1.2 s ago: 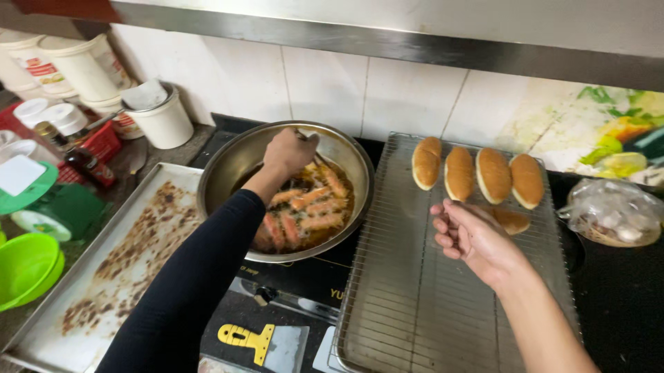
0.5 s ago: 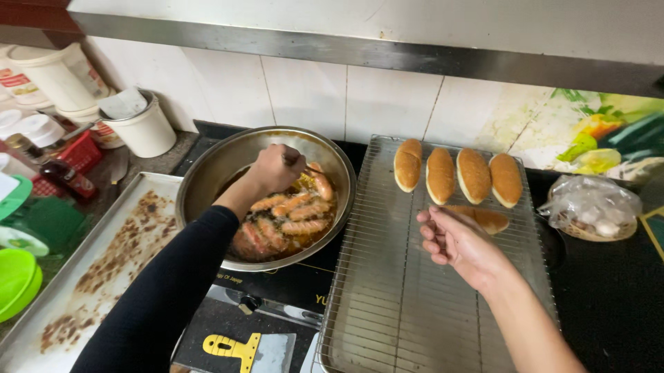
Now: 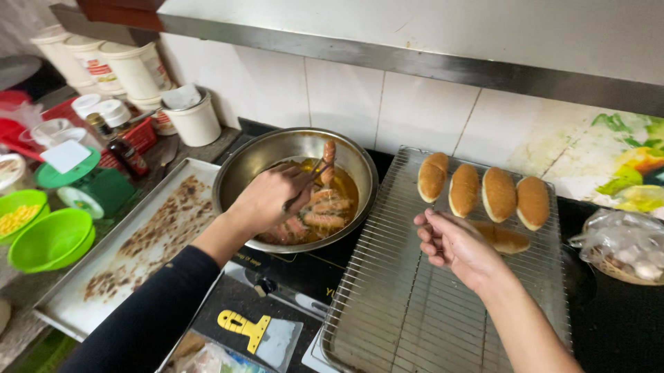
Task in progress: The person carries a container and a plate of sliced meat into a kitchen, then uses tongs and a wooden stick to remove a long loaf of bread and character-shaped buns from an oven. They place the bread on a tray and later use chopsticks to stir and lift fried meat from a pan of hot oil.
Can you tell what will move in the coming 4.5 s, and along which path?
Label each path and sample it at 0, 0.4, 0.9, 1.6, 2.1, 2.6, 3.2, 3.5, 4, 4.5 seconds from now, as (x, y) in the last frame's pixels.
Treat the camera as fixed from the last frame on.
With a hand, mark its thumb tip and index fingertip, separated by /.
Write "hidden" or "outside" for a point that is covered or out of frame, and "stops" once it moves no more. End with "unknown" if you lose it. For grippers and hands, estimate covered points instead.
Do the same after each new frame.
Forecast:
wooden chopsticks: (307, 184) (261, 206) (233, 223) (215, 213) (208, 215) (206, 212) (214, 212) (222, 212) (217, 214) (216, 223)
fried sausage: (328, 163) (278, 177) (256, 189) (244, 181) (237, 181) (234, 177) (238, 180) (241, 186) (240, 182) (229, 190)
left hand: (310, 192)/(307, 184) (255, 239)/(254, 220) (229, 249)/(229, 232) (211, 236)/(213, 223) (204, 233)/(207, 222) (204, 230)/(205, 219) (214, 226)/(215, 218) (223, 229)/(221, 216) (216, 230)/(213, 223) (221, 239)/(217, 230)
right hand: (429, 213)/(420, 225) (404, 214)/(399, 226) (377, 206)/(372, 218) (370, 212)/(365, 222) (369, 208)/(365, 218) (368, 203)/(363, 213) (377, 207)/(372, 217) (375, 213)/(371, 223) (380, 221)/(374, 232) (389, 227)/(384, 239)

